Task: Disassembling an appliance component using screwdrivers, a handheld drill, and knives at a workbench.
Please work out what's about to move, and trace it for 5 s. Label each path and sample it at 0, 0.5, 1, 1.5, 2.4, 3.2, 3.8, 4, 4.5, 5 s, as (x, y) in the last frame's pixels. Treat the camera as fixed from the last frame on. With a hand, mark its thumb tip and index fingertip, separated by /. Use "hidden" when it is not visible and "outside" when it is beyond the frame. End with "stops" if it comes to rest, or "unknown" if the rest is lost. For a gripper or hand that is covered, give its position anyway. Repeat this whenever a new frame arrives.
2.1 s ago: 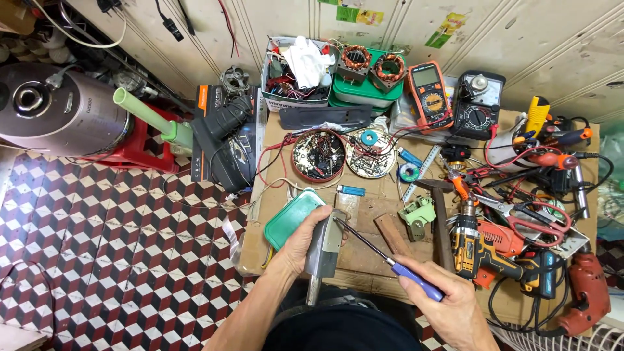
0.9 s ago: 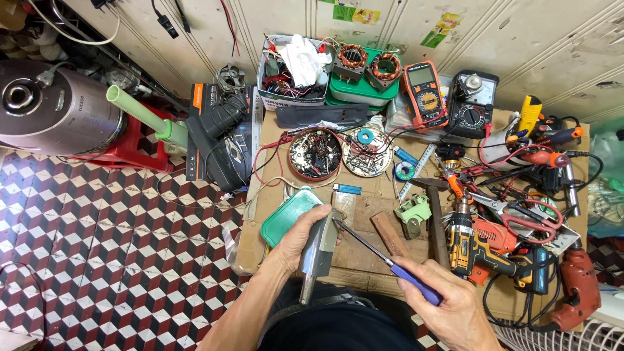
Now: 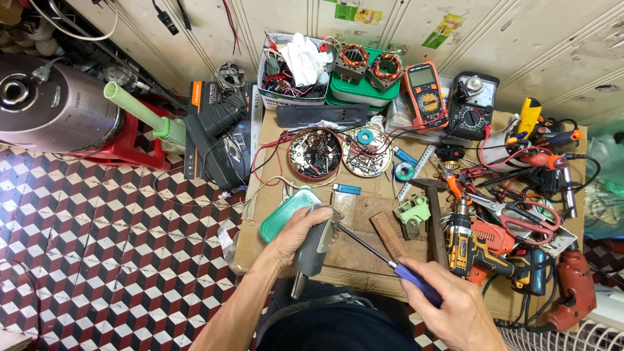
grey appliance housing with metal plate and shaft: (314, 248) (317, 252) (316, 253) (316, 247) (317, 247) (322, 248) (320, 251) (320, 246) (321, 246) (343, 218)
blue-handled screwdriver: (395, 266) (398, 273) (399, 265) (403, 272) (400, 276) (408, 278) (408, 278) (414, 283) (407, 280) (413, 280)
left hand: (328, 210)/(335, 215) (335, 216)/(341, 221) (333, 219)/(340, 223) (335, 214)/(340, 211) (336, 216)/(341, 214) (347, 214)/(349, 220) (346, 216)/(348, 221) (347, 213)/(348, 215) (347, 213)/(349, 213) (324, 178)/(353, 198)
right hand: (406, 285)/(406, 261) (408, 288)/(407, 267) (410, 280)/(417, 261) (410, 274)/(408, 292) (413, 290)/(408, 264) (424, 296)/(419, 273) (419, 296)/(416, 270) (415, 284)/(411, 271) (417, 296)/(415, 269) (414, 296)/(419, 276)

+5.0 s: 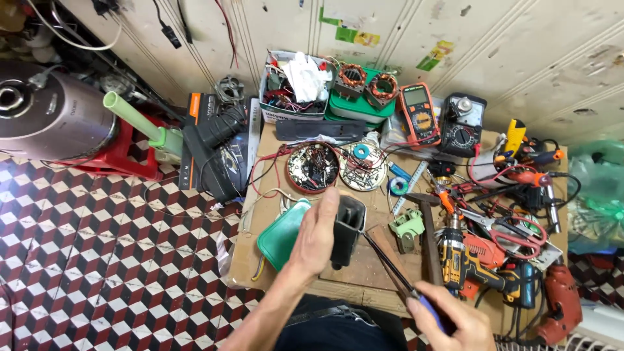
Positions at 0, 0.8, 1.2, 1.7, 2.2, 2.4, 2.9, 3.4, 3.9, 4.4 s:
grey appliance housing with metal plate and shaft: (346, 230) (346, 243) (329, 235) (331, 229) (338, 232) (341, 230) (352, 268) (368, 244) (362, 256) (358, 260)
blue-handled screwdriver: (411, 292) (403, 297) (390, 298) (389, 297) (392, 300) (392, 300) (409, 268) (389, 250) (405, 275) (402, 280)
left hand: (328, 191)/(355, 211) (328, 222)/(356, 220) (303, 212)/(343, 221) (301, 203)/(337, 214) (315, 207)/(341, 215) (322, 200)/(344, 214) (348, 202)/(364, 232) (384, 253)/(357, 226) (366, 267)/(360, 246) (367, 266)/(362, 246)
right hand: (413, 308)/(417, 288) (406, 309)/(406, 289) (392, 309)/(399, 290) (390, 313)/(397, 290) (392, 312)/(400, 293) (391, 314)/(402, 297) (383, 272)/(384, 266) (364, 254)/(372, 256) (398, 283)/(397, 280) (409, 291)/(409, 276)

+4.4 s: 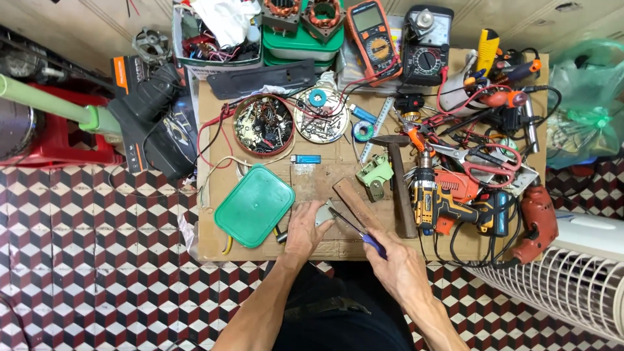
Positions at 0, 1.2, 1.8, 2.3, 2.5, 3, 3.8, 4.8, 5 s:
blue-handled screwdriver: (363, 235) (368, 215) (342, 204) (357, 204) (349, 208) (353, 210) (344, 209) (350, 226) (377, 212)
left hand: (332, 222)/(324, 203) (340, 219)/(330, 204) (339, 220)/(330, 205) (336, 223)/(329, 207) (337, 223)/(329, 206) (337, 222)/(329, 206) (333, 221)/(329, 207) (339, 210)/(328, 195) (342, 211)/(330, 190)
right hand: (368, 246)/(370, 230) (378, 223)/(371, 209) (364, 217)/(352, 206) (358, 205)/(366, 199) (379, 223)/(354, 207) (357, 216)/(360, 214) (358, 218)/(357, 199) (356, 238)/(357, 224) (373, 230)/(378, 213)

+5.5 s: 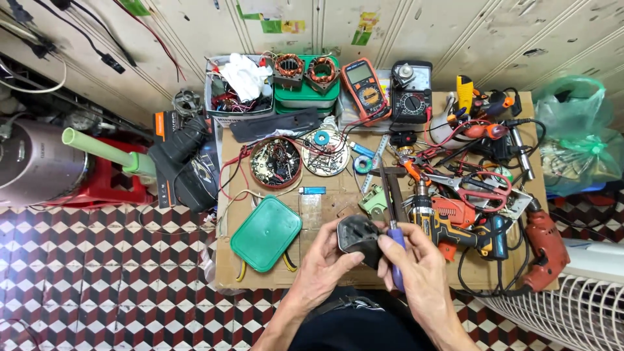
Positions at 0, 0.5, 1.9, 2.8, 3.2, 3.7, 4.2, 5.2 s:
grey appliance housing with metal plate and shaft: (359, 241) (348, 246) (355, 230) (322, 222) (323, 221) (321, 226) stops
blue-handled screwdriver: (394, 230) (382, 245) (387, 216) (389, 240) (390, 262) (391, 266) stops
left hand: (360, 257)/(353, 221) (337, 254)/(347, 219) (339, 245)/(337, 209) (335, 222)/(309, 205) (335, 226)/(314, 206) (335, 231)/(317, 214) (334, 232)/(312, 211) (334, 238)/(320, 216)
right hand: (387, 240)/(382, 231) (374, 265)/(375, 240) (375, 237)/(377, 214) (395, 249)/(391, 230) (397, 280)/(392, 255) (400, 283)/(396, 258) (399, 281)/(394, 258) (392, 278)/(390, 261)

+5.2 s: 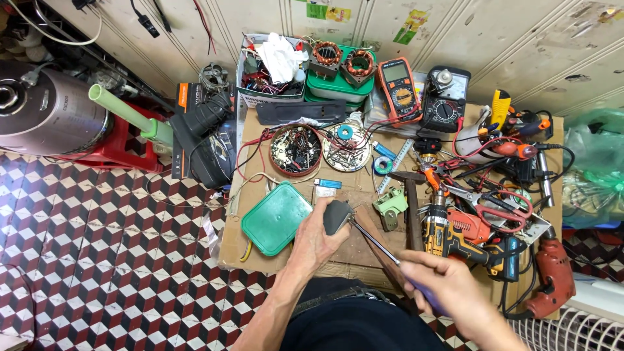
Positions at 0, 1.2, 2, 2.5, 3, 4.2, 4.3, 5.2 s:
grey appliance housing with metal plate and shaft: (336, 217) (335, 220) (334, 220) (336, 222) (339, 226) (349, 254) (349, 254) (343, 246)
blue-handled screwdriver: (400, 264) (397, 260) (401, 250) (405, 255) (416, 267) (391, 246) (390, 244) (391, 215)
left hand: (348, 226)/(335, 203) (345, 228)/(332, 207) (344, 229)/(326, 206) (344, 230)/(330, 209) (354, 232)/(332, 214) (362, 254)/(355, 221) (363, 252)/(353, 217) (350, 231)/(350, 207)
right hand: (401, 272)/(400, 256) (403, 261)/(406, 276) (404, 261)/(410, 251) (406, 263)/(410, 251) (411, 274)/(419, 259) (369, 246)/(373, 238) (369, 246)/(373, 236) (375, 225)/(372, 219)

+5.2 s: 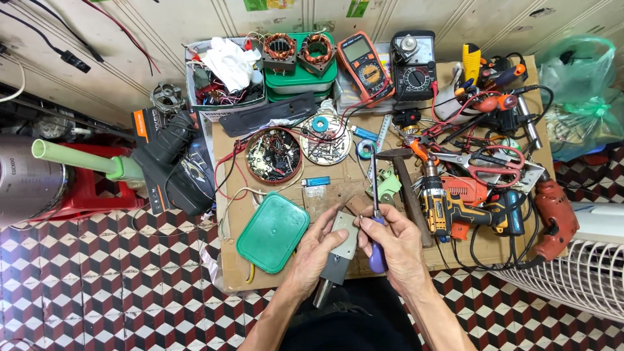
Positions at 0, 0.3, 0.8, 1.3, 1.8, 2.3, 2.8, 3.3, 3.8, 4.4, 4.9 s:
grey appliance housing with metal plate and shaft: (339, 250) (341, 248) (308, 251) (302, 258) (305, 250) (298, 239) (303, 223) (359, 232) (363, 247) (374, 227) (350, 247)
blue-handled screwdriver: (376, 218) (378, 215) (374, 211) (346, 204) (380, 204) (361, 176) (363, 165) (438, 197) stops
red corded drill: (556, 216) (556, 216) (556, 216) (556, 216) (556, 216) (556, 216) (556, 216) (556, 216) (494, 186) (528, 195) (571, 202)
left hand: (343, 233)/(339, 205) (344, 232)/(340, 204) (308, 232)/(298, 213) (299, 240)/(289, 226) (301, 233)/(291, 221) (295, 221)/(285, 213) (296, 210)/(287, 205) (356, 212)/(355, 209) (361, 236)/(355, 226) (372, 209)/(371, 212) (348, 233)/(334, 231)
right hand: (366, 221)/(363, 214) (366, 221)/(364, 212) (363, 219)/(363, 213) (343, 215)/(345, 210) (384, 219)/(385, 206) (364, 183)/(365, 176) (365, 185)/(366, 188) (501, 212)/(485, 217) (505, 197)/(506, 202) (526, 206)/(513, 209) (444, 213)/(446, 186)

